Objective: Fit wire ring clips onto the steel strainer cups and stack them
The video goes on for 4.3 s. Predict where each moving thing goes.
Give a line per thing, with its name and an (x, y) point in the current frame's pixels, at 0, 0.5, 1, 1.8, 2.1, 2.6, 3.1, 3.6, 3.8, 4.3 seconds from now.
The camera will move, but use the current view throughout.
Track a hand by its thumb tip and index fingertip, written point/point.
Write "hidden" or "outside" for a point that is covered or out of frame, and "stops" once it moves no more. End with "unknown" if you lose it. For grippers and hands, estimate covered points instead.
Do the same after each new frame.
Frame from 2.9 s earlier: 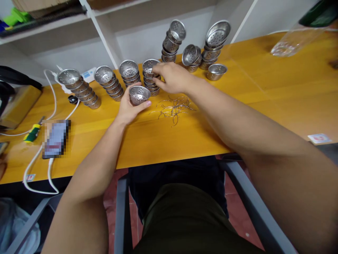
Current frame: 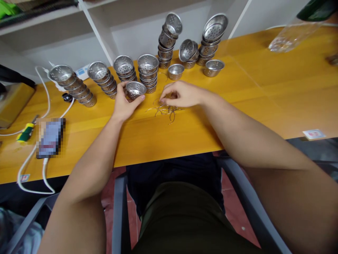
steel strainer cup: (176, 71) (175, 71) (163, 74) (156, 64) stops
steel strainer cup: (135, 90) (137, 91) (142, 97) (144, 111) (145, 105) (137, 101) (131, 99) (136, 98) (138, 98) (139, 100)
steel strainer cup: hidden hidden hidden (157, 99) (154, 93) (152, 92) (150, 90) (145, 96) (147, 97) (148, 99)
left hand: (143, 101)/(129, 83) (147, 103)/(135, 86) (152, 114)/(145, 89) (141, 130)/(152, 103) (141, 120)/(149, 97) (130, 114)/(146, 93) (121, 109)/(141, 92) (134, 108)/(140, 90) (135, 108)/(140, 90) (138, 110)/(142, 92)
right hand: (163, 105)/(162, 104) (171, 78)/(172, 78) (162, 81)/(163, 84) (149, 99)/(150, 92) (151, 95)/(148, 85) (152, 85)/(146, 82) (156, 78)/(151, 73) (167, 89)/(166, 88) (166, 84)/(162, 78) (172, 85)/(173, 87)

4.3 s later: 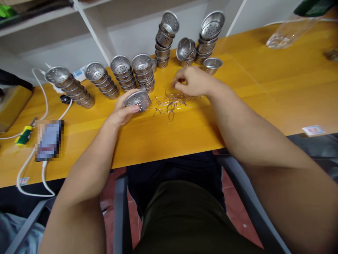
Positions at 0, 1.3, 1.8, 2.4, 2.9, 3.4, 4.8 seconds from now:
steel strainer cup: (137, 101) (145, 92) (159, 81) (163, 75) stops
steel strainer cup: (146, 100) (165, 81) stops
steel strainer cup: (212, 66) (212, 66) (212, 66) (212, 66) (211, 67) (217, 48) (135, 89)
left hand: (136, 111)/(140, 93) (150, 109)/(138, 84) (148, 108)/(146, 88) (151, 108)/(149, 96) (149, 108)/(147, 96) (150, 109)/(148, 96) (135, 92)/(133, 86)
right hand: (170, 85)/(171, 87) (158, 86)/(163, 61) (154, 96)/(150, 70) (154, 82)/(161, 85) (216, 55)/(214, 49) (213, 57)/(211, 60) (155, 104)/(163, 102)

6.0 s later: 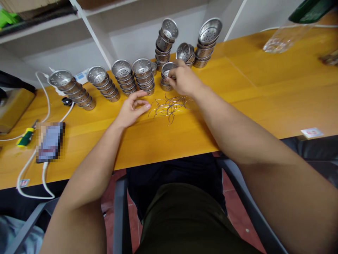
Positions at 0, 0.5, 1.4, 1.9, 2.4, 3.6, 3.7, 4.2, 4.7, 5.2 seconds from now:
steel strainer cup: (154, 68) (154, 66) (156, 63) (156, 33) (142, 98) (149, 106) (149, 106) (151, 106) (149, 103) (144, 97)
steel strainer cup: (169, 71) (177, 70) stops
left hand: (150, 108)/(146, 95) (149, 109)/(147, 96) (151, 112)/(148, 101) (151, 110)/(147, 93) (151, 114)/(144, 88) (159, 121)/(153, 97) (158, 121)/(153, 97) (158, 121)/(154, 98) (155, 117)/(148, 96) (150, 112)/(139, 92)
right hand: (161, 80)/(164, 82) (151, 65)/(151, 65) (156, 64)/(156, 63) (158, 44)/(164, 47) (152, 114)/(144, 110) (150, 99)/(141, 100) (150, 98)/(142, 100) (151, 97)/(144, 100) (157, 80)/(152, 81) (153, 105)/(147, 90)

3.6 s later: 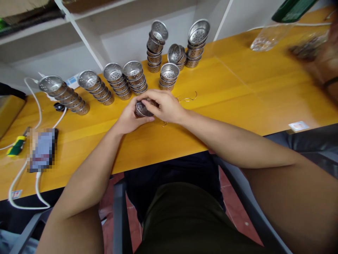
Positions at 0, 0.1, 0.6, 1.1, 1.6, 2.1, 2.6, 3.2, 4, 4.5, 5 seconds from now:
steel strainer cup: (143, 109) (142, 108) (145, 108) (142, 105) (138, 99) (175, 54) (168, 66) (164, 69) stops
steel strainer cup: (199, 32) (199, 32) (199, 32) (199, 32) (199, 32) (199, 32) (199, 32) (199, 32) (199, 32) (199, 32) (218, 5)
nested steel strainer cups: (196, 45) (196, 45) (196, 45) (196, 45) (196, 45) (196, 45) (196, 45) (196, 45) (196, 45) (196, 45) (212, 20)
steel strainer cup: hidden hidden hidden hidden hidden hidden hidden hidden hidden (194, 54) (202, 33)
left hand: (153, 123)/(147, 99) (153, 122)/(147, 99) (153, 123)/(147, 100) (149, 119)/(142, 99) (144, 114)/(132, 95) (142, 110)/(140, 96) (144, 110)/(143, 99) (145, 111)/(144, 101) stops
right hand: (143, 102)/(135, 102) (143, 101)/(135, 102) (144, 100)/(137, 102) (149, 83)/(145, 83) (147, 107)/(140, 93) (164, 71)/(164, 74) (159, 84)/(162, 77) (155, 84)/(164, 79) (170, 58)/(171, 55) (193, 58)/(213, 24) (203, 34)/(218, 7)

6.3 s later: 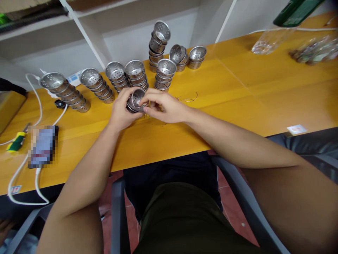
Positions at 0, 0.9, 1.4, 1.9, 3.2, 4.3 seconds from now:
steel strainer cup: (137, 100) (136, 95) (144, 94) (180, 82) (177, 84) (177, 84)
nested steel strainer cups: (132, 104) (133, 105) (135, 108) (136, 105) (143, 106) (172, 56)
steel strainer cup: (130, 108) (133, 112) (137, 116) (137, 114) (134, 108) (141, 116)
left hand: (150, 114)/(141, 91) (147, 108)/(136, 90) (146, 116)/(141, 91) (146, 121)/(136, 88) (154, 121)/(148, 95) (143, 101)/(143, 95)
right hand: (143, 114)/(140, 111) (154, 97)/(159, 100) (150, 107)/(148, 102) (171, 91)/(187, 90) (141, 101)/(158, 110) (147, 104)/(141, 89)

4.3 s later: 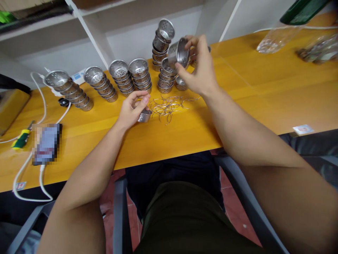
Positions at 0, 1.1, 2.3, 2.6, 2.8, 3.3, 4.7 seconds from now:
nested steel strainer cups: (178, 54) (165, 60) (165, 63) stops
steel strainer cup: (144, 115) (143, 114) (142, 107) (141, 104) (140, 102) (133, 97) (184, 77)
left hand: (147, 99)/(147, 94) (151, 104)/(149, 98) (150, 115)/(148, 100) (144, 100)/(146, 99) (141, 96)/(145, 96) (119, 87)/(135, 90) (140, 101)/(143, 92)
right hand: (151, 102)/(145, 87) (157, 77)/(152, 56) (144, 121)/(153, 111) (140, 106)/(153, 106) (139, 104)/(151, 103) (150, 98)/(160, 98) (178, 84)/(181, 72)

